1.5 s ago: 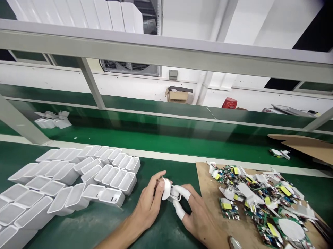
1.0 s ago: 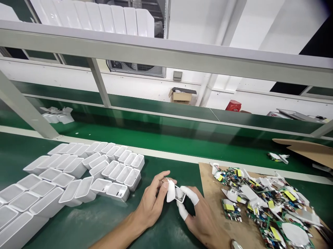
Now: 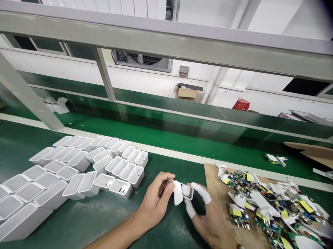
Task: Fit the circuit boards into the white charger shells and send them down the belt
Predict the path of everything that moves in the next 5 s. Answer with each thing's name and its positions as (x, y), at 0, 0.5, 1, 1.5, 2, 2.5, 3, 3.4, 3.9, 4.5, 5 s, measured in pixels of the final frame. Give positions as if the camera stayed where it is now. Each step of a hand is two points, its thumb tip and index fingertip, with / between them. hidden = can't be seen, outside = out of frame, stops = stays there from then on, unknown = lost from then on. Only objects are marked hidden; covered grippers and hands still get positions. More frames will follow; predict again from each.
white charger shell: (187, 192) (185, 192) (187, 192) (191, 185) (193, 185) (192, 187) (186, 191) (173, 202) (175, 205) (176, 207) (174, 201)
circuit board with white plug cap: (180, 192) (177, 188) (177, 186) (185, 191) (188, 196) (188, 195) (188, 202) (177, 210) (183, 210) (185, 216) (182, 213)
left hand: (171, 184)/(175, 179) (169, 180)/(172, 176) (171, 177)/(172, 173) (173, 189)/(178, 195) (175, 205)/(190, 212) (175, 204)/(189, 211) (185, 239)/(183, 186) (174, 203)/(182, 198) (187, 225)/(181, 203) (188, 224)/(181, 204) (183, 216)/(182, 194)
right hand: (192, 197)/(192, 185) (195, 199)/(190, 188) (194, 199)/(195, 185) (198, 197)/(199, 185) (200, 196)/(203, 186) (198, 196)/(201, 185) (194, 200)/(195, 185) (185, 214)/(183, 203) (190, 220)/(186, 217) (188, 228)/(195, 225) (226, 218)/(223, 197)

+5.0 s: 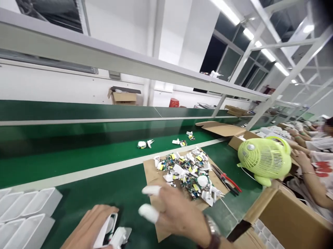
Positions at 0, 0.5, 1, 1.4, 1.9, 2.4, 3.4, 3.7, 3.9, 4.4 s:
white charger shell: (106, 230) (101, 236) (101, 236) (101, 236) (101, 236) (101, 236) (101, 236) (111, 244) outside outside
circuit board with white plug cap: (119, 236) hidden hidden hidden hidden hidden outside outside outside outside
red-handled pliers: (226, 181) (229, 179) (230, 178) (230, 175) (230, 172) (230, 171) (210, 198) (195, 217) (183, 231) outside
circuit board with white plug cap: (145, 144) (145, 144) (133, 145) (184, 144) hidden hidden hidden hidden hidden hidden
circuit board with white plug cap: (180, 142) (180, 142) (180, 142) (175, 142) (170, 142) hidden hidden hidden hidden hidden
circuit board with white plug cap: (190, 136) (190, 136) (190, 136) (190, 136) (190, 136) (182, 135) hidden hidden hidden hidden
left hand: (118, 238)/(116, 214) (128, 187)/(133, 171) (138, 147)/(136, 141) (186, 149)/(181, 140) (170, 143)/(169, 141) (182, 141)/(181, 138) (137, 227)/(151, 185) outside/(123, 232) outside/(123, 241) outside

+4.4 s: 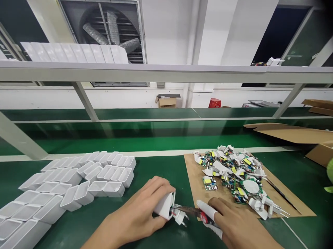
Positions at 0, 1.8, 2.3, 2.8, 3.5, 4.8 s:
white charger shell: (165, 205) hidden hidden (166, 188) (164, 190) (155, 185)
circuit board with white plug cap: (177, 214) hidden hidden (183, 189) (174, 190) (156, 182)
red-handled pliers: (199, 214) hidden (317, 190) (299, 186) (282, 192) hidden

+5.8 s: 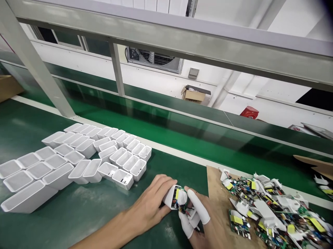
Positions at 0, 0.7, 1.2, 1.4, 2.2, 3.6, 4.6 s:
white charger shell: (172, 196) (173, 197) (174, 196) (174, 197) (174, 196) (174, 197) (182, 195)
circuit board with white plug cap: (181, 199) (182, 198) (182, 197) (181, 198) (181, 197) (182, 197) (173, 195)
left hand: (170, 200)/(179, 184) (169, 200)/(179, 182) (169, 200)/(179, 183) (168, 200)/(179, 183) (167, 200)/(179, 184) (170, 199)/(180, 183) (176, 206)/(172, 170)
right hand: (189, 210)/(189, 190) (189, 210)/(189, 189) (188, 209)/(188, 190) (188, 210)/(188, 192) (191, 208)/(188, 190) (190, 210)/(187, 191) (189, 207)/(182, 198)

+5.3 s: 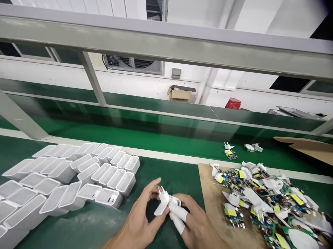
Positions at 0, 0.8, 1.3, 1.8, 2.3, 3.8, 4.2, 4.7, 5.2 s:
white charger shell: (173, 203) (173, 205) (175, 179) (187, 181) stops
circuit board with white plug cap: (164, 199) (174, 188) (177, 172) (190, 172) stops
circuit board with white plug cap: (229, 151) (229, 151) (229, 151) (229, 151) (223, 145) hidden hidden hidden hidden
circuit board with white plug cap: (253, 147) (253, 147) (253, 147) (253, 147) (253, 147) (224, 142) (165, 236) (166, 224) (174, 198)
white charger shell: (126, 183) (126, 183) (126, 183) hidden hidden hidden hidden (149, 192) (156, 192)
left hand: (162, 205)/(159, 181) (167, 215)/(165, 189) (178, 190)/(173, 162) (202, 150)/(197, 138) (214, 148)/(211, 144) (214, 141)/(205, 146) (147, 195)/(142, 193) (135, 196)/(149, 197) (156, 214)/(156, 177)
right hand: (181, 215)/(169, 205) (180, 202)/(173, 194) (175, 235)/(175, 218) unknown

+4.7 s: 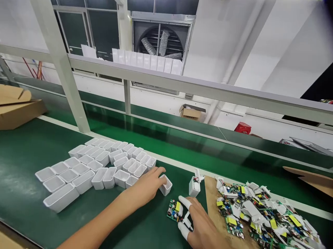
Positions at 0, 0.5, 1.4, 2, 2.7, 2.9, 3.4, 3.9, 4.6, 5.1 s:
circuit board with white plug cap: (176, 211) (186, 189) (185, 192) (188, 192) (184, 199) (177, 192) (178, 184) (178, 188) (175, 185) (173, 182)
white charger shell: (165, 185) (170, 185) (177, 191) (178, 192) (180, 197) (180, 194) (180, 191) (183, 194) (182, 197) (176, 186)
left hand: (155, 184)/(165, 188) (170, 202)/(171, 174) (170, 198)/(180, 177) (171, 199)/(181, 177) (177, 207)/(183, 183) (175, 196)/(177, 178) (176, 194)/(173, 171) (174, 188)/(176, 174) (186, 213)/(181, 181) (175, 192)/(174, 171)
right hand: (188, 219)/(179, 199) (196, 201)/(194, 182) (199, 207)/(192, 184) (199, 205)/(193, 182) (190, 208)/(191, 186) (187, 207)/(185, 190) (188, 201)/(181, 191) (185, 205)/(178, 192) (186, 193)/(178, 198) (200, 196)/(195, 188)

